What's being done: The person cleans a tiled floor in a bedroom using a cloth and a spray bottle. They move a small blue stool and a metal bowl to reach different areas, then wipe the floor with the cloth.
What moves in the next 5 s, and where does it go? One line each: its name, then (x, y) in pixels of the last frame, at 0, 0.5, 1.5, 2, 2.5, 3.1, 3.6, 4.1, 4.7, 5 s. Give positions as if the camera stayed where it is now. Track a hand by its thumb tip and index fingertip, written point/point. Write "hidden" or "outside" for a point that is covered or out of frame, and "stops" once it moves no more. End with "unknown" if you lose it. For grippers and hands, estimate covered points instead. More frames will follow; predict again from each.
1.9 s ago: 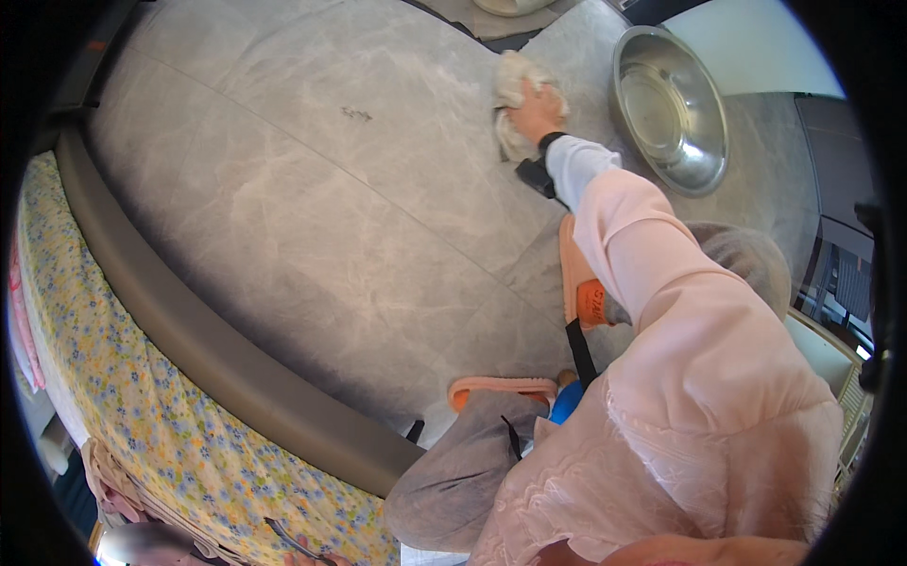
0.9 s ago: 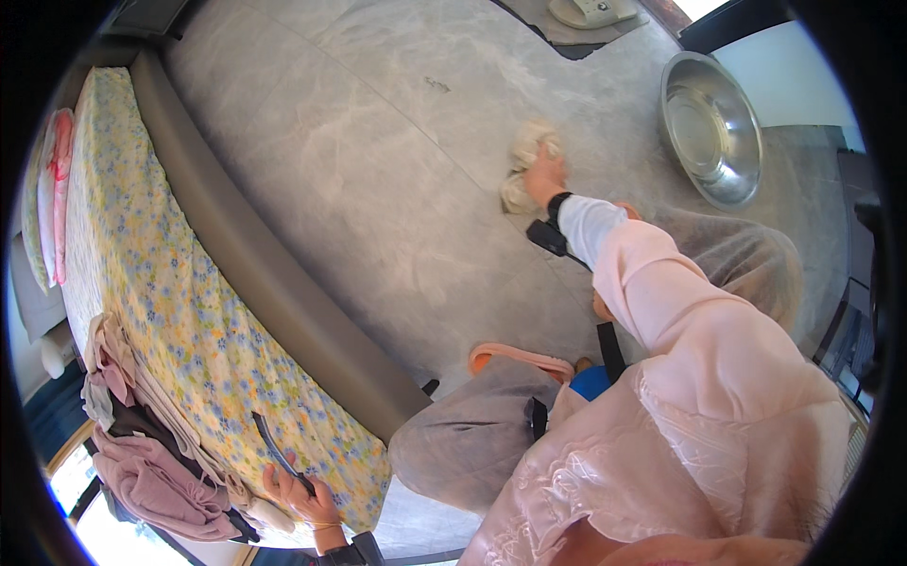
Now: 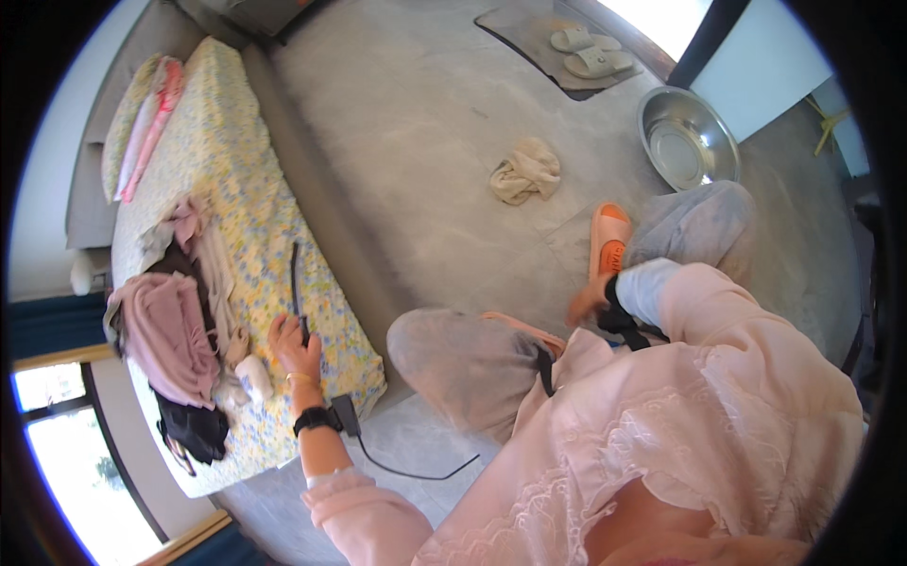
beige cleaning cloth: (526, 171) (526, 171) (526, 171) (526, 171) (526, 171) (526, 171) (526, 171) (527, 181) (511, 141) (454, 24)
thin black cleaning brush: (298, 290) (298, 284) (287, 308) (288, 310) (294, 328) (293, 310) (267, 275) (259, 223) (260, 219) (263, 206)
small blue stool: (575, 345) (573, 352) (592, 369) (589, 367) (582, 342) (553, 232) (517, 224) stops
left hand: (312, 336)/(306, 326) (314, 328)/(309, 323) (305, 346)/(301, 334) (304, 349)/(300, 343) (309, 360)/(304, 364) (312, 350)/(307, 342) (290, 311)/(289, 308) (263, 248)/(262, 240) (267, 246)/(265, 234) (271, 237)/(267, 228)
right hand: (588, 325)/(573, 326) (598, 346)/(597, 344) (583, 365)/(589, 364) (580, 364)/(586, 364) (575, 351)/(583, 354) (545, 236)/(545, 235) (541, 149)/(534, 133) (518, 210)/(532, 174) (514, 145)/(511, 130) (459, 30)/(451, 27)

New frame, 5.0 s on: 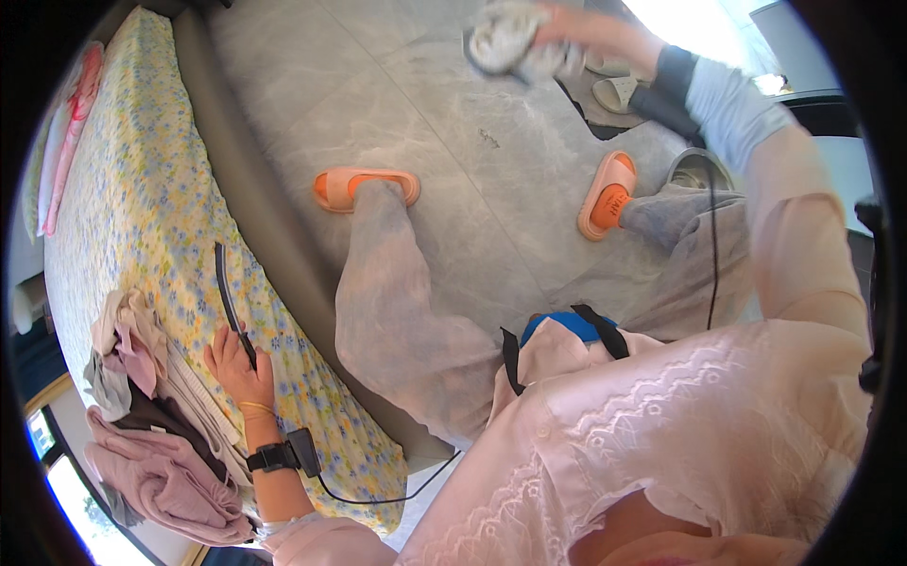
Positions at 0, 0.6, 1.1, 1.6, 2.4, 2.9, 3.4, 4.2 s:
beige cleaning cloth: (516, 40) outside (535, 186) (480, 132) (554, 142) (556, 105) (523, 62) (558, 121)
thin black cleaning brush: (230, 304) (227, 297) (233, 333) (237, 343) (234, 336) (238, 343) (240, 350) (240, 341)
left hand: (255, 351)/(244, 335) (250, 343)/(241, 327) (254, 367)/(242, 362) (254, 374)/(248, 373) (254, 371)/(246, 375) (255, 374)/(247, 382) (253, 378)/(247, 388) (256, 373)/(248, 381)
right hand: (527, 57)/(504, 39) (606, 26)/outside (543, 207)/(520, 196) (491, 134)/(467, 128) (559, 164)/(564, 131) (549, 120)/(559, 100) (526, 70)/(526, 59) (557, 125)/(566, 106)

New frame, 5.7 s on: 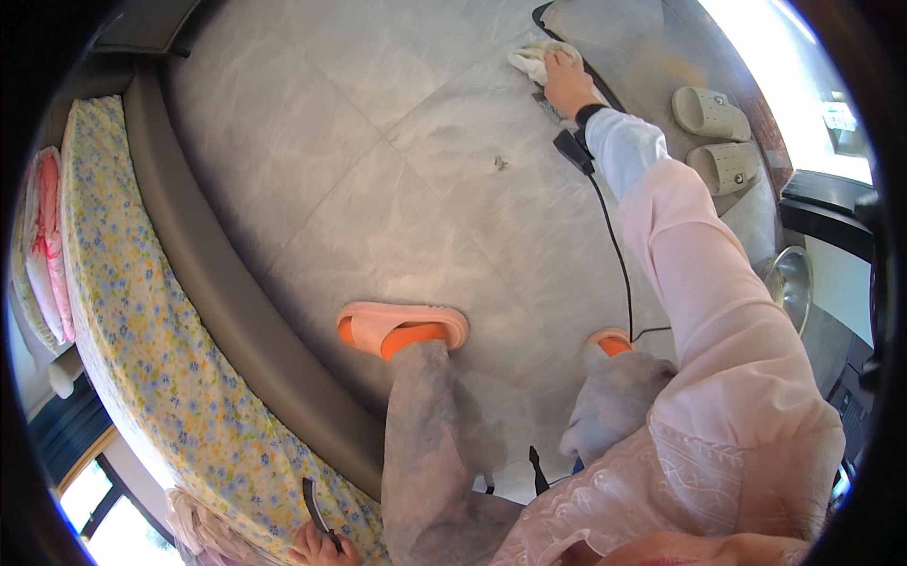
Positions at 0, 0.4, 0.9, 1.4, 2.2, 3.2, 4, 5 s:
beige cleaning cloth: (541, 64) (509, 130) (645, 255) (535, 178) (514, 317) (386, 224) (456, 424) (384, 205)
thin black cleaning brush: (317, 515) (303, 516) (306, 512) (308, 517) (302, 502) (320, 526) stops
left hand: (336, 537)/(330, 546) (322, 537)/(316, 531) (330, 538)/(315, 530) (333, 541)/(317, 532) (326, 531)/(317, 524) (338, 547)/(326, 539) stops
right hand: (551, 76)/(547, 57) (518, 144)/(505, 119) (647, 255)/(662, 223) (542, 173)/(551, 141) (517, 321)/(468, 314) (403, 227)/(374, 209) (459, 438)/(448, 436) (410, 204)/(385, 184)

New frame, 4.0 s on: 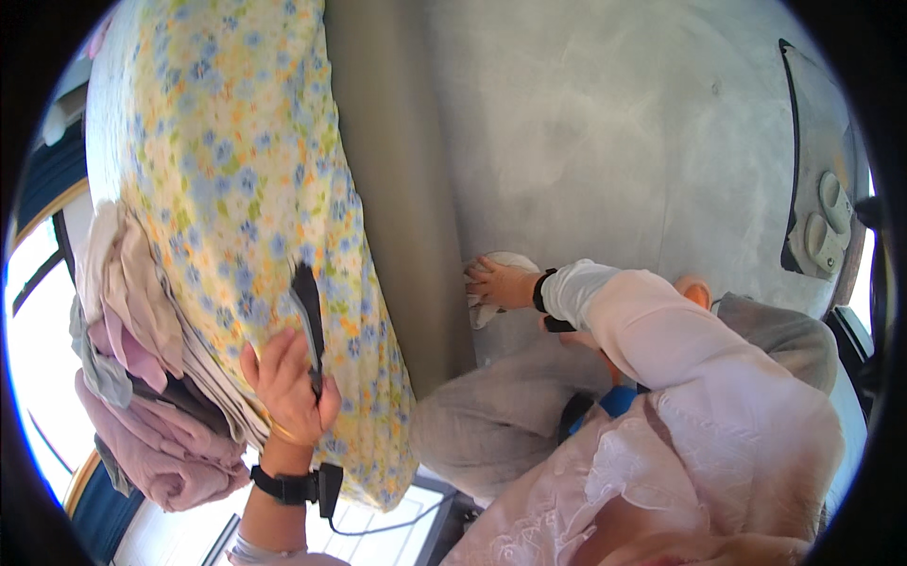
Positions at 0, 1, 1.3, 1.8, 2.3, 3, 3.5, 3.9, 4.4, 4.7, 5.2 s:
beige cleaning cloth: (499, 284) (598, 34) (582, 124) (679, 143) (663, 168) (722, 155) stops
thin black cleaning brush: (312, 325) (317, 322) (303, 315) (313, 305) (319, 296) (309, 273) (297, 223) (494, 535) outside outside hidden
left hand: (327, 379)/(309, 360) (326, 376)/(313, 358) (323, 372)/(306, 348) (326, 366)/(311, 346) (329, 361)/(316, 356) (322, 343)/(309, 322) (311, 298)/(304, 273) (493, 505)/(500, 478) outside/(602, 557) (645, 558)/(621, 541) outside
right hand: (496, 301)/(483, 293) (623, 51)/(612, 21) (585, 160)/(569, 127) (687, 171)/(677, 137) (673, 193)/(662, 164) (761, 184)/(758, 154) unknown

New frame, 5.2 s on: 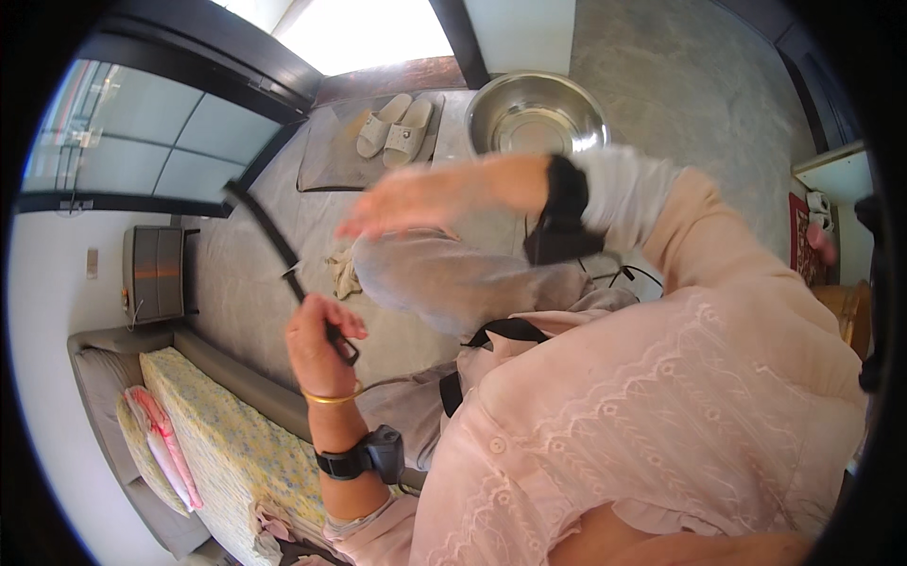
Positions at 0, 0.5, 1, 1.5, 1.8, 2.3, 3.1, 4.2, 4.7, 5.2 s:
thin black cleaning brush: (286, 266) (329, 253) (292, 230) (270, 214) (277, 181) (282, 146) (241, 214) (201, 264) (199, 256) (197, 258)
small blue stool: hidden hidden (501, 349) (517, 316) (467, 316) (456, 276) stops
pair of beige slippers: (395, 129) (395, 129) (395, 129) (395, 129) (395, 129) (395, 129) (395, 129) (395, 129) (386, 149) (459, 91)
left hand: (312, 300)/(332, 326) (359, 300)/(369, 308) (499, 320)/(515, 331) (536, 345)/(540, 350) (493, 339)/(499, 338) (312, 301)/(315, 305) (227, 322)/(233, 319) (212, 280)/(214, 273) (208, 275)/(210, 268) (207, 264)/(211, 260)
right hand: (353, 216)/(345, 233) (315, 252)/(309, 265) (306, 227)/(313, 234) (275, 214)/(284, 218) (283, 182)/(290, 185) (284, 155)/(289, 152) (255, 216)/(263, 223) (413, 129)/(420, 119) (390, 147)/(399, 145) (492, 90)/(498, 95)

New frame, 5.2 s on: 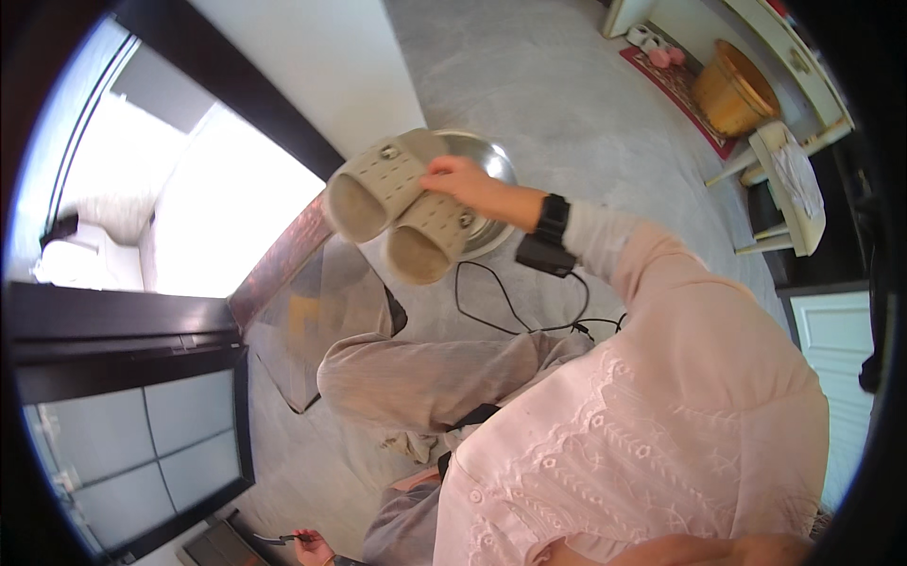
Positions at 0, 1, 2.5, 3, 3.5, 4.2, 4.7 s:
thin black cleaning brush: (278, 538) (227, 477) (301, 518) (294, 537) (287, 541) (294, 542) (300, 547)
pair of beige slippers: (404, 205) (608, 231) (565, 211) (565, 211) (565, 211) (565, 211) hidden
gray floor mat with black backing: (319, 314) (319, 314) (319, 314) (328, 324) (310, 338) (296, 362) (314, 354)
left hand: (291, 535)/(292, 530) (242, 492)/(244, 486) (321, 526)/(325, 524) (318, 545)/(319, 540) (314, 548)/(315, 542) (319, 548)/(319, 543) (326, 554)/(326, 549)
right hand: (422, 183)/(424, 185) (602, 242)/(607, 230) (424, 290)/(434, 287) (387, 300)/(400, 298) (367, 355)/(369, 353) (313, 392)/(311, 388) (322, 348)/(329, 338)

